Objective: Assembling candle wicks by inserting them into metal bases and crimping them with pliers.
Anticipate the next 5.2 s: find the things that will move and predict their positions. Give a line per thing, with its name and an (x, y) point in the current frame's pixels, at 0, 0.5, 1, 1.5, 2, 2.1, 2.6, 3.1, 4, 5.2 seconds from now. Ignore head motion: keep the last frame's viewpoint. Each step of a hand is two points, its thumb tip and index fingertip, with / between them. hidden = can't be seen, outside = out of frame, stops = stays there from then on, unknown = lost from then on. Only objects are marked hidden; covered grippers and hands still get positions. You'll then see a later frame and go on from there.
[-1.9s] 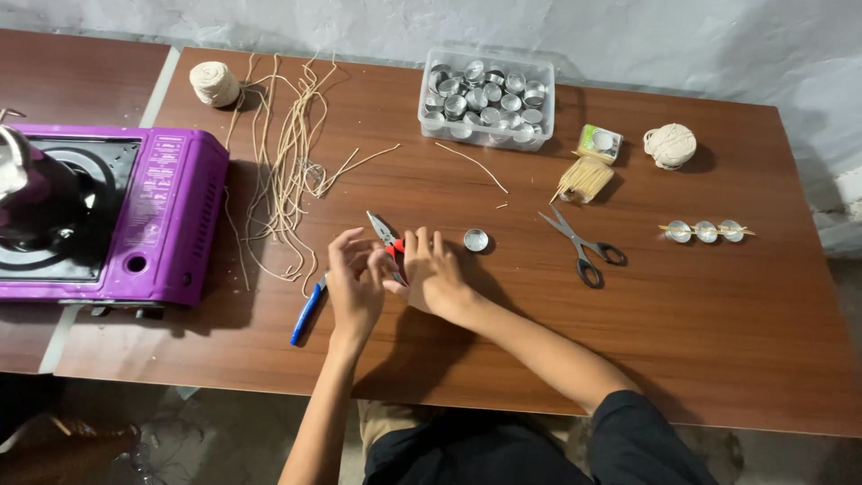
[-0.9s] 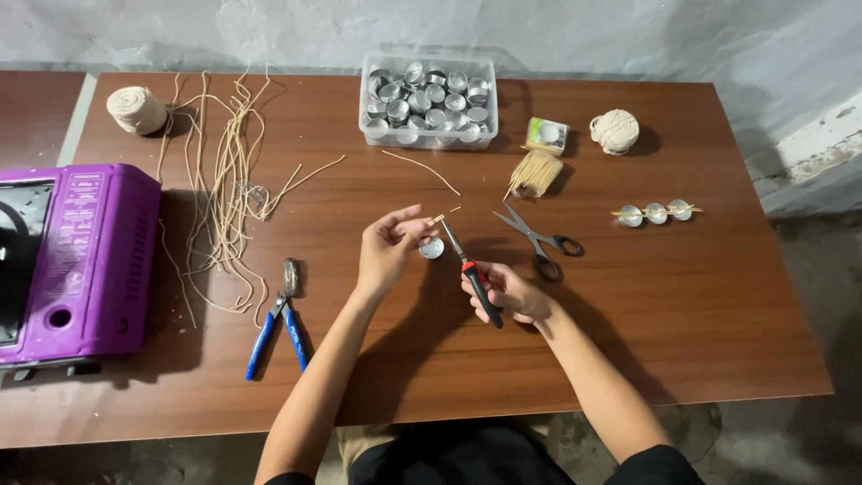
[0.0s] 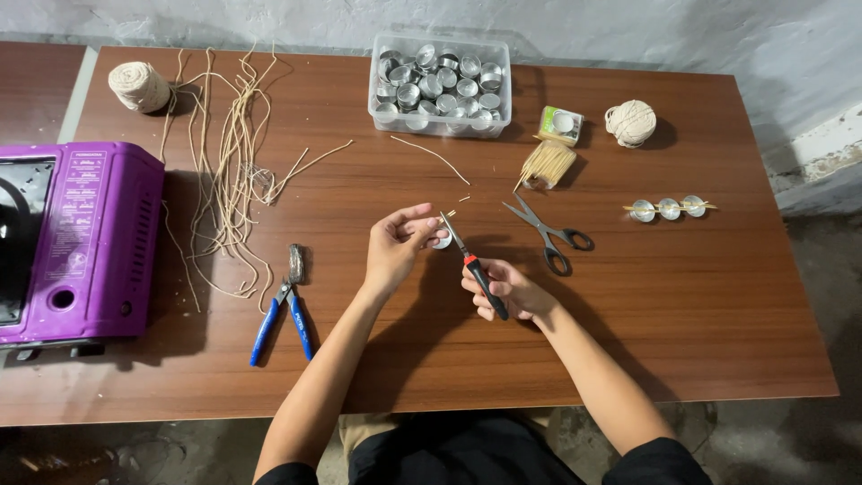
red and black needle-nose pliers: (471, 263) (468, 270) (472, 267) (477, 264) (474, 269) (474, 270) (475, 270) (472, 274) (483, 261) (492, 252)
thin wooden wick-holder stick: (436, 220) (438, 225) (440, 226) (445, 222) (445, 226) (445, 226) (445, 227) (443, 227) (408, 222) (418, 217)
left hand: (434, 221)/(429, 206) (439, 224)/(432, 208) (439, 226)/(433, 209) (445, 228)/(441, 216) (449, 229)/(450, 230) (448, 228)/(450, 230) (449, 229)/(450, 234) (448, 231)/(446, 237) (418, 224)/(411, 225) (422, 221)/(421, 211)
right hand: (490, 284)/(480, 278) (483, 302)/(478, 288) (491, 293)/(483, 287) (490, 294)/(488, 282) (507, 302)/(486, 288) (509, 299)/(486, 288) (479, 303)/(485, 289) (484, 308)/(484, 290) (488, 296)/(476, 268) (487, 258)/(493, 266)

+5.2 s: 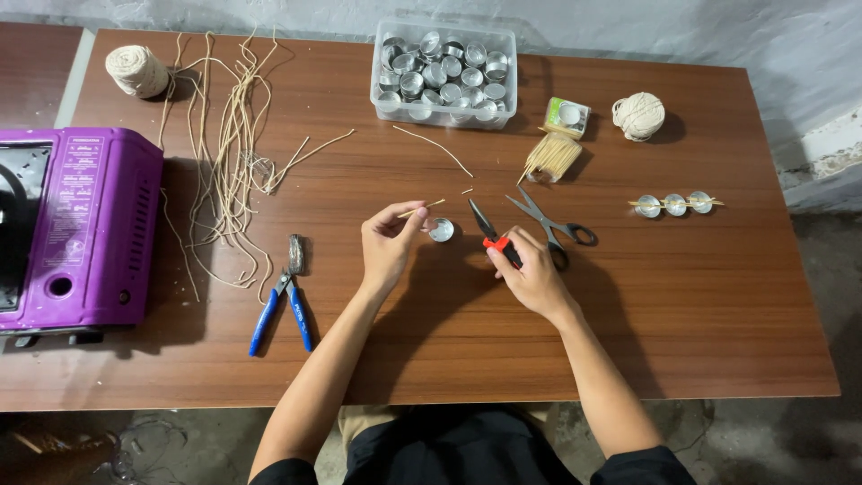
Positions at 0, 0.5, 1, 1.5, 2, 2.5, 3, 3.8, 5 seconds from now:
red and black needle-nose pliers: (497, 244) (481, 253) (475, 254) (476, 255) (473, 251) stops
thin wooden wick-holder stick: (422, 207) (432, 213) stops
left hand: (426, 211)/(425, 202) (436, 217)/(432, 202) (447, 222)/(442, 205) (446, 224)/(440, 207) (445, 221)/(439, 206) (444, 219)/(438, 206) (442, 214)/(437, 208) stops
right hand: (491, 250)/(497, 259) (476, 261)/(488, 266) (470, 263)/(483, 267) (469, 262)/(481, 268) (470, 260)/(482, 265) (473, 260)/(486, 264) (470, 260)/(484, 265) stops

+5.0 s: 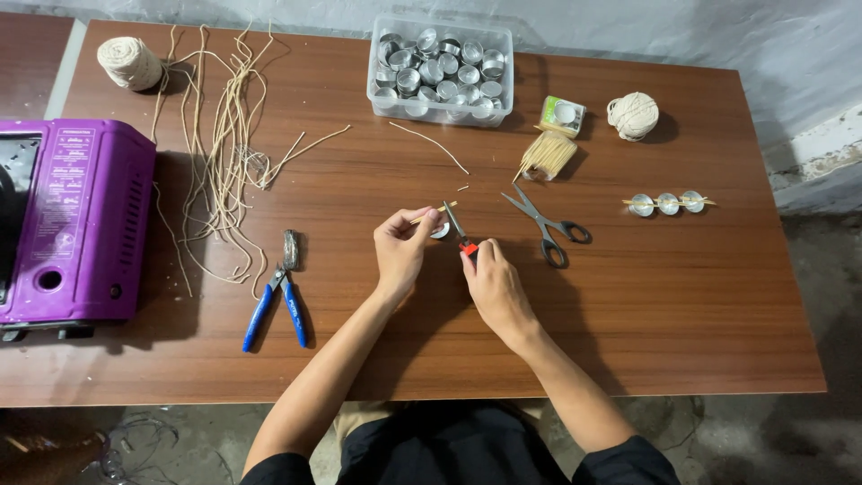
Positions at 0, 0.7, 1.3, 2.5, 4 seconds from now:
red and black needle-nose pliers: (467, 248) (470, 248) (487, 239) (465, 248) (339, 243)
thin wooden wick-holder stick: (435, 212) (435, 211) (410, 201) (429, 206) (405, 233)
left hand: (437, 211)/(434, 207) (438, 212)/(434, 207) (406, 196)/(411, 208) (426, 201)/(431, 214) (346, 275)/(336, 261)
right hand: (463, 256)/(478, 260) (465, 256)/(481, 260) (481, 246)/(495, 253) (461, 256)/(476, 260) (451, 213)/(442, 213)

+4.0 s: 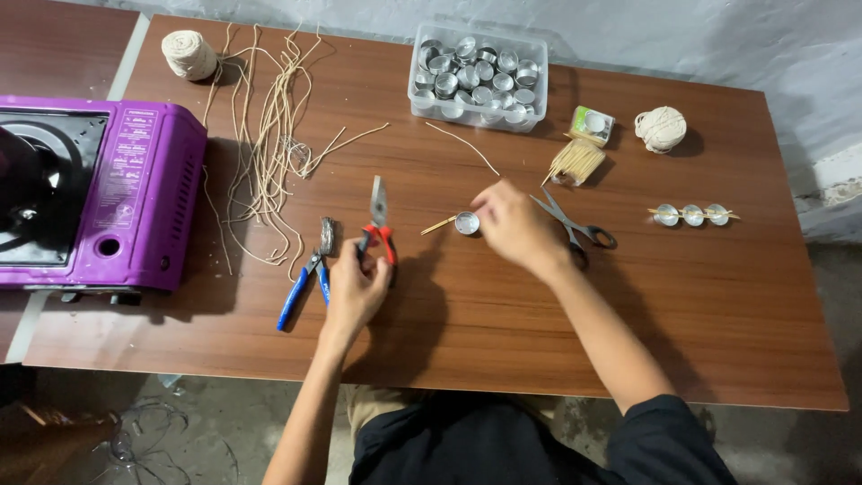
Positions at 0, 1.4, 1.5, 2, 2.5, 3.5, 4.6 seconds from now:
thin wooden wick-holder stick: (439, 225) (438, 211) (444, 197) (469, 193) (471, 198) (487, 215) (496, 220)
short piece of wick: hidden hidden hidden hidden (500, 243) (502, 226) (509, 225)
left hand: (382, 261)/(373, 247) (423, 222)/(415, 211) (439, 217)/(426, 202) (473, 198)/(472, 194) (471, 200)/(469, 204) (491, 216)/(490, 223) (498, 221)/(492, 224)
right hand: (485, 208)/(477, 208) (514, 233)/(505, 227) (515, 234)/(506, 228) (512, 244)/(509, 239) (503, 248)/(507, 245) (503, 233)/(508, 225) (513, 225)/(514, 229)

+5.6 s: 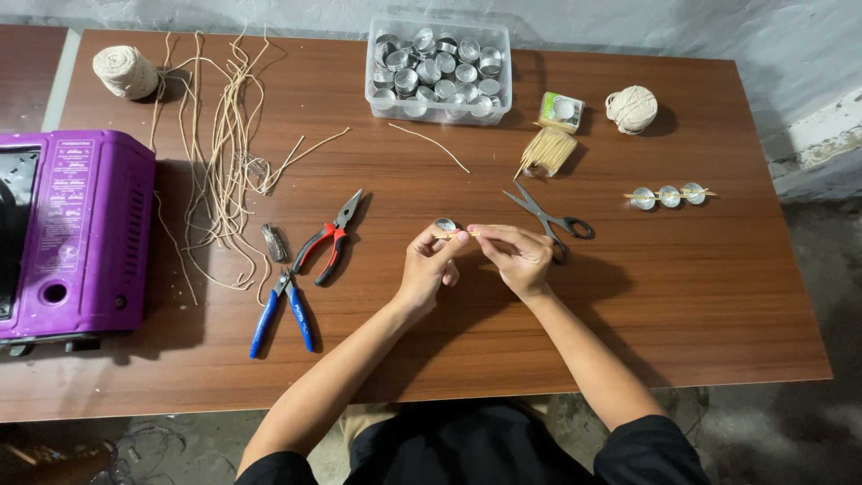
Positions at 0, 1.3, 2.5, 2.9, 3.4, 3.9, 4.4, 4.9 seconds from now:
left hand: (464, 235)/(456, 241) (477, 252)/(472, 234) (467, 242)/(469, 231) (462, 241)/(463, 227) (464, 241)/(465, 225) (477, 243)/(473, 229) (471, 249)/(468, 236) (469, 242)/(466, 238)

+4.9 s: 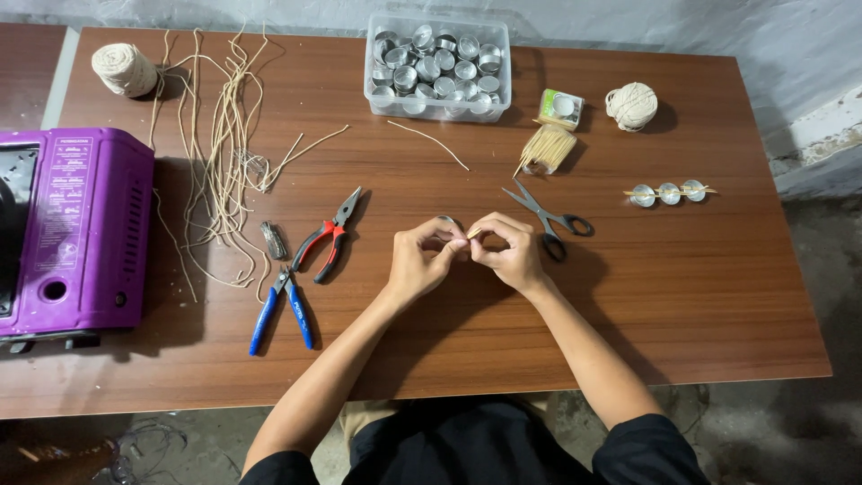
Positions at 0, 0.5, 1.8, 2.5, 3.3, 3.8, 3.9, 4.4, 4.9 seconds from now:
thin wooden wick-holder stick: (471, 236) (470, 234) (458, 234) (456, 233) (445, 228) stops
left hand: (468, 238)/(466, 235) (465, 238)/(461, 225) (459, 241)/(453, 227) (459, 243)/(459, 226) (436, 231)/(433, 225) (428, 228)/(427, 224) (428, 228)/(426, 224) (431, 229)/(427, 224) (424, 237)/(409, 215)
right hand: (466, 236)/(469, 238) (470, 235)/(471, 232) (469, 232)/(466, 231) (469, 227)/(464, 232) (458, 231)/(456, 228) (455, 224)/(452, 223) (455, 225)/(451, 223) (456, 225)/(453, 226) (450, 247)/(455, 207)

